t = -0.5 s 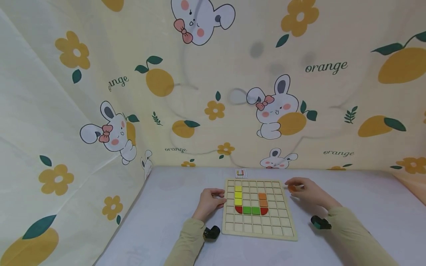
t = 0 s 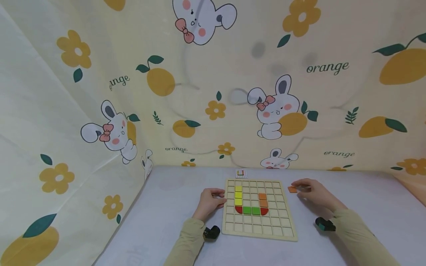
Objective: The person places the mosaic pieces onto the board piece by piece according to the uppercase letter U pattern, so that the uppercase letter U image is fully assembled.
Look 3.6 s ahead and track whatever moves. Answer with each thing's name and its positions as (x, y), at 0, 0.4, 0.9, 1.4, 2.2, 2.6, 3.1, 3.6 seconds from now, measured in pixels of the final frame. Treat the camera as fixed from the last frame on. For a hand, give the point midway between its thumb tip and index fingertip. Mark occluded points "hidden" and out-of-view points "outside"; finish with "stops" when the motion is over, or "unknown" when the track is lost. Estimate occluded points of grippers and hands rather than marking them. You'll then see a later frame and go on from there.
orange square mosaic tile: (292, 190) (292, 190) (292, 190) (292, 189) (271, 185) (264, 189) stops
right hand: (297, 189) (296, 190) (297, 191) (296, 189) (276, 185) (268, 187) stops

